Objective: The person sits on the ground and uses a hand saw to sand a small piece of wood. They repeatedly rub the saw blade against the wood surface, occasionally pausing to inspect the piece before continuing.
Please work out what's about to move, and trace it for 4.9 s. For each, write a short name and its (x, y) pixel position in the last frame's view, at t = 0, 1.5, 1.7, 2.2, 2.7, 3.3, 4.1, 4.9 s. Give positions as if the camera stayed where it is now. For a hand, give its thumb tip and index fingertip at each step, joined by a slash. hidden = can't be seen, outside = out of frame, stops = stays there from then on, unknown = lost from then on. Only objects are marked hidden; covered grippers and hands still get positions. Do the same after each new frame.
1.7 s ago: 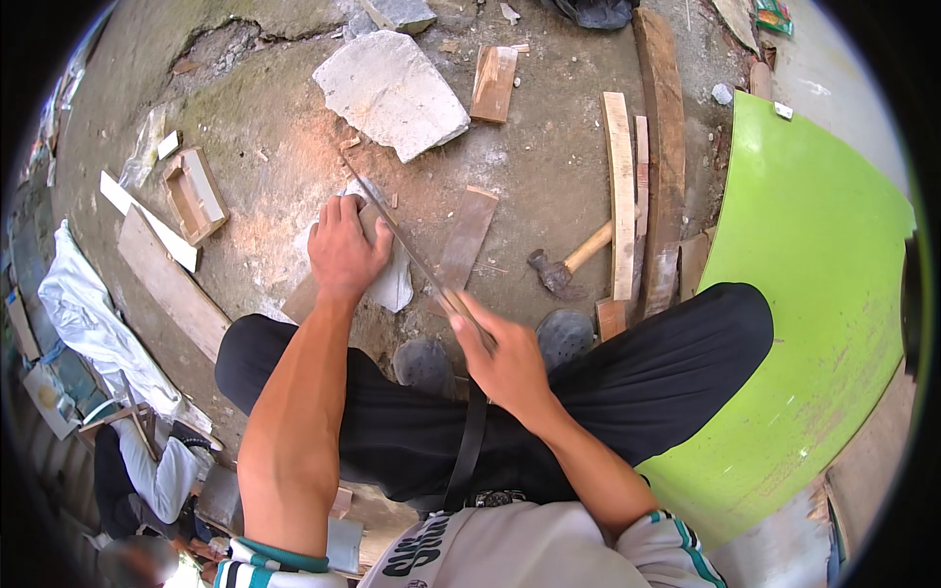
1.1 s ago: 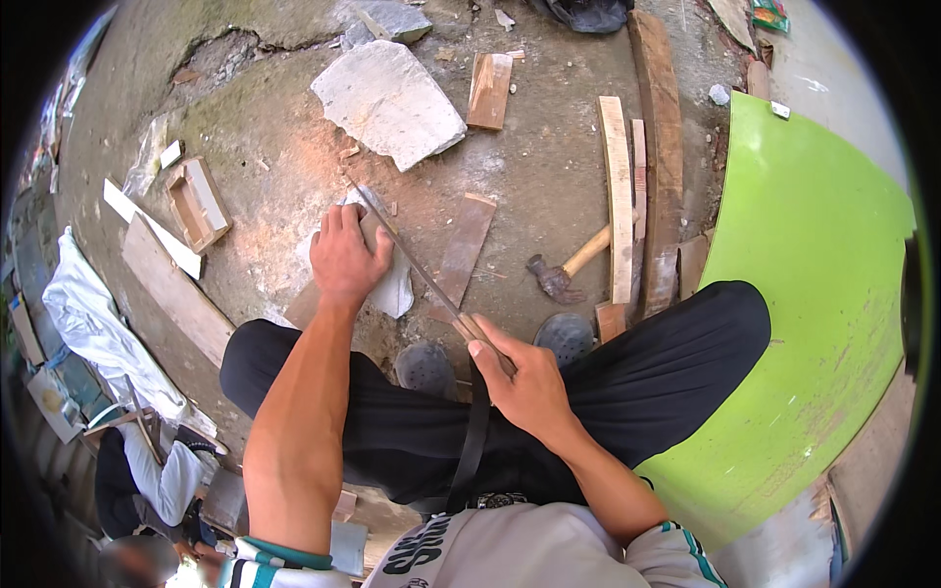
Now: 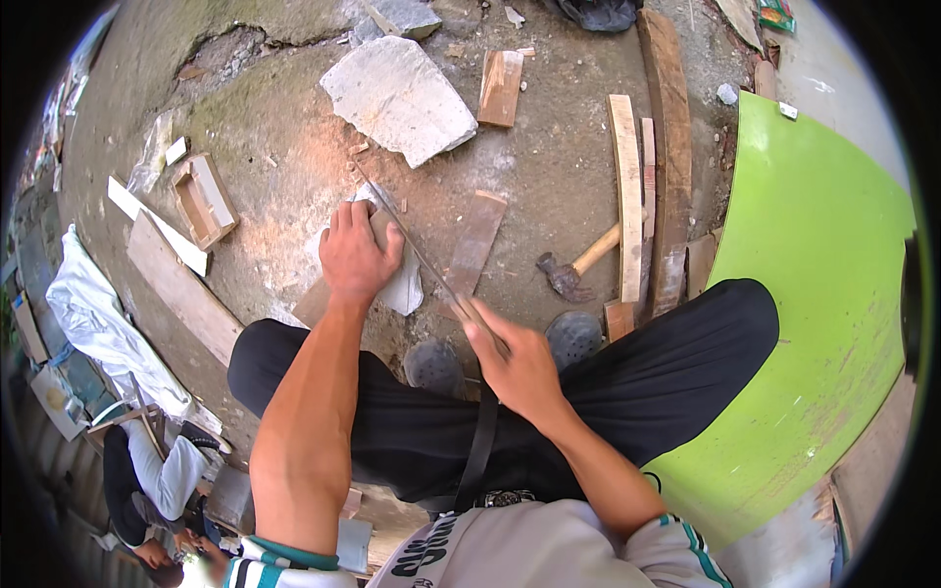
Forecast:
hand saw with wooden handle: (432, 269) (407, 233) (436, 278) (413, 242) (444, 266) (518, 286) (463, 320) (456, 314)
left hand: (389, 228)/(368, 213) (392, 227)/(372, 212) (388, 228)/(369, 212) (383, 217)/(371, 213) (384, 216)/(370, 215) (417, 227)/(403, 202) (364, 197)/(360, 212) (361, 199)/(358, 216)
right hand: (463, 317)/(467, 290) (449, 293)/(455, 270) (469, 330)/(474, 302) (452, 304)/(458, 278) (473, 324)/(480, 266) (537, 353)/(547, 286) (511, 417)/(513, 364) (496, 386)/(494, 338)

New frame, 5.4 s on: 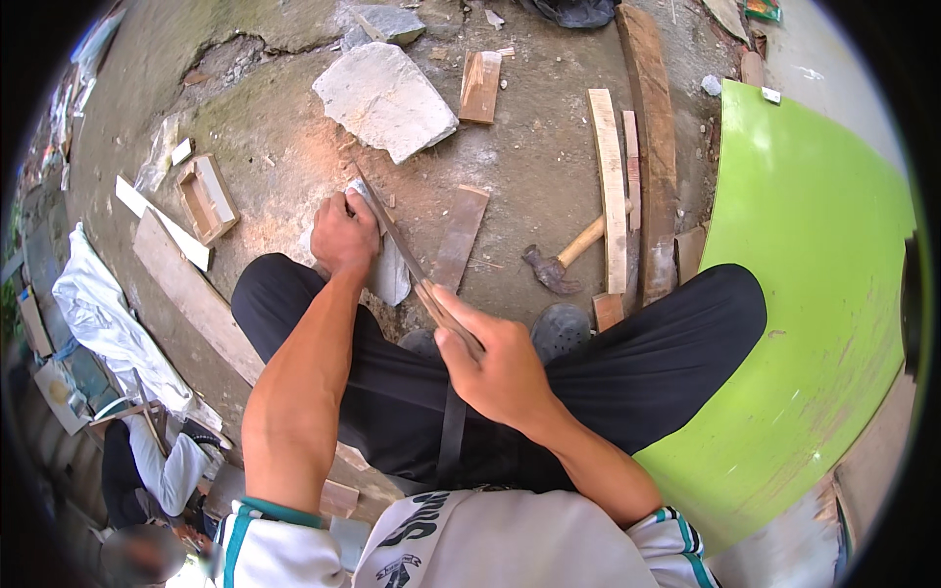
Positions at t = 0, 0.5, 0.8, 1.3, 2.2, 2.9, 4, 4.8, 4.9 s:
hand saw with wooden handle: (413, 268) (453, 310) (447, 306) (418, 259) (422, 256) (494, 277) (545, 404) (596, 407) (601, 402)
thick brown wood block: (346, 245) (346, 248) (348, 250) (361, 255) (348, 247) (343, 256) (334, 238) (502, 355) (506, 384)
left hand: (353, 191)/(351, 207) (355, 190)/(352, 205) (357, 191)/(354, 204) (363, 191)/(361, 204) (352, 190)/(351, 205) (367, 186)/(356, 201) (390, 197)/(369, 177) (526, 374)/(523, 328) (529, 399)/(542, 371)
right hand: (451, 343)/(448, 297) (490, 355)/(485, 315) (490, 353)/(487, 321) (472, 327)/(474, 295) (466, 317)/(460, 276) (539, 347)/(534, 298) (565, 458)/(593, 409) (555, 444)/(603, 367) (549, 438)/(605, 358)

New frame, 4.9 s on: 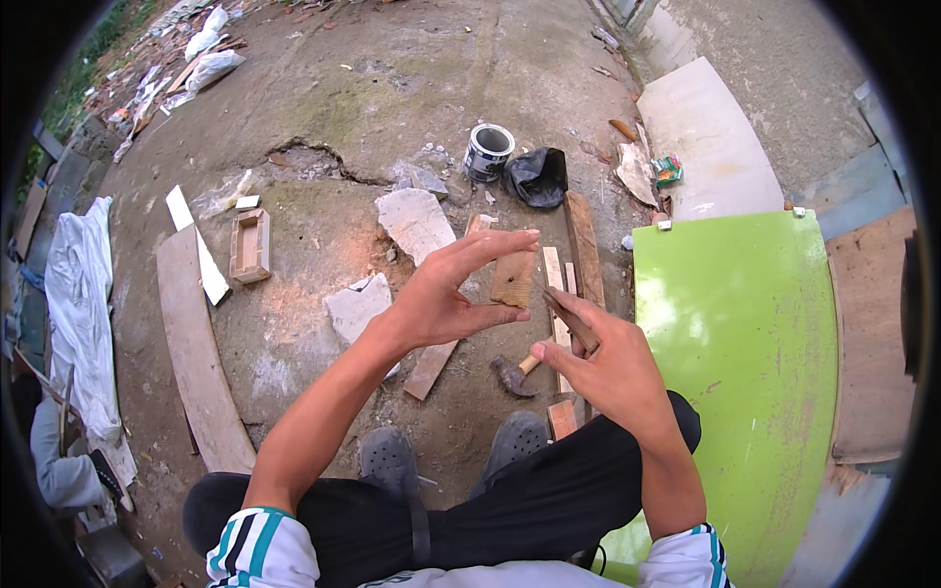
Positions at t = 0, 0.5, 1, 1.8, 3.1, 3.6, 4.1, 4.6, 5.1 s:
hand saw with wooden handle: (568, 320) (547, 354) (548, 354) (547, 353) (580, 406) (568, 321) (582, 357) (589, 353) (597, 337)
thick brown wood block: (512, 278) (506, 342) (514, 331) (502, 342) (441, 342) (509, 299) (544, 263) (549, 260) (550, 258)
thin reddish-brown plank: (440, 350) (440, 350) (440, 350) (440, 350) hidden (532, 304) (572, 269) (575, 267) (577, 262)
left hand: (521, 322)/(532, 234) (508, 291)/(527, 246) (507, 281)/(530, 274) (488, 247)/(504, 259) (458, 334)/(443, 297) (534, 288)/(518, 255) (571, 232)/(566, 216) (578, 226)/(576, 215) (579, 217)/(583, 217)
right hand: (539, 352)/(563, 302) (503, 379)/(537, 350) (516, 367)/(542, 355) (517, 358)/(541, 354) (594, 442)/(614, 446) (585, 335)/(587, 338) (542, 370)/(572, 327) (550, 361)/(583, 318) (561, 359)/(589, 314)

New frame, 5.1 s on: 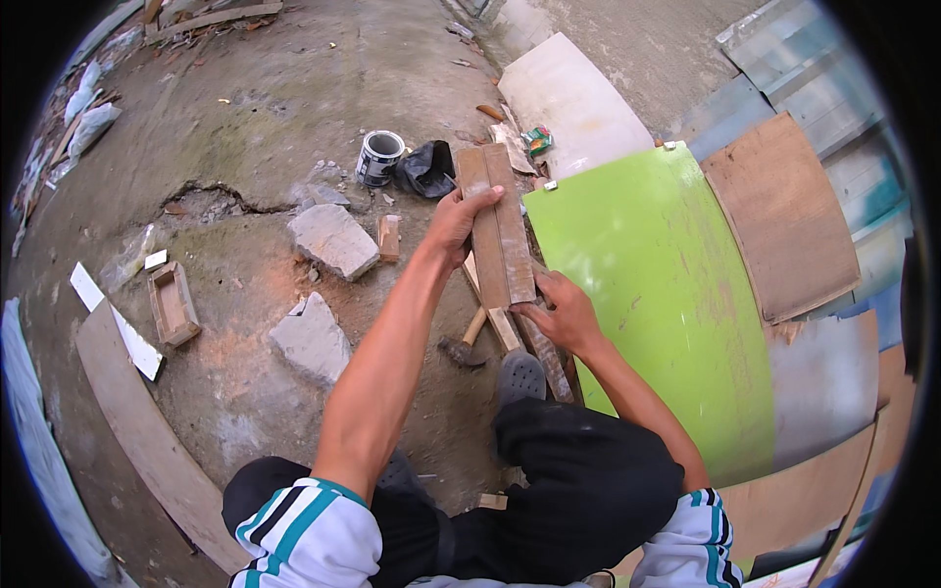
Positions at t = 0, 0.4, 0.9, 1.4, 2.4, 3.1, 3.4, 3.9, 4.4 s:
hand saw with wooden handle: (540, 282) (538, 269) (529, 278) (522, 296) (516, 281) (450, 256) (460, 256) (460, 265) (431, 270)
thick brown wood block: (482, 228) (484, 226) (480, 243) (464, 254) (472, 249) (399, 277) (365, 321) (372, 320) (379, 319)
thin reddish-brown plank: (510, 223) (512, 220) (509, 239) (494, 247) (505, 239) (426, 263) (385, 319) (388, 321) (390, 325)
left hand: (503, 188)/(501, 189) (499, 188)/(498, 187) (499, 210)/(487, 203) (483, 219)/(473, 215) (501, 223)/(484, 204) (426, 244)/(365, 240) (401, 300)/(347, 277) (395, 312)/(363, 279) (402, 308)/(371, 276)
right hand: (516, 310)/(526, 267) (519, 303)/(527, 259) (517, 316)/(519, 277) (505, 324)/(508, 283) (497, 313)/(485, 303) (437, 328)/(445, 304) (456, 325)/(458, 300) (457, 334)/(457, 302) (429, 343)/(420, 319)

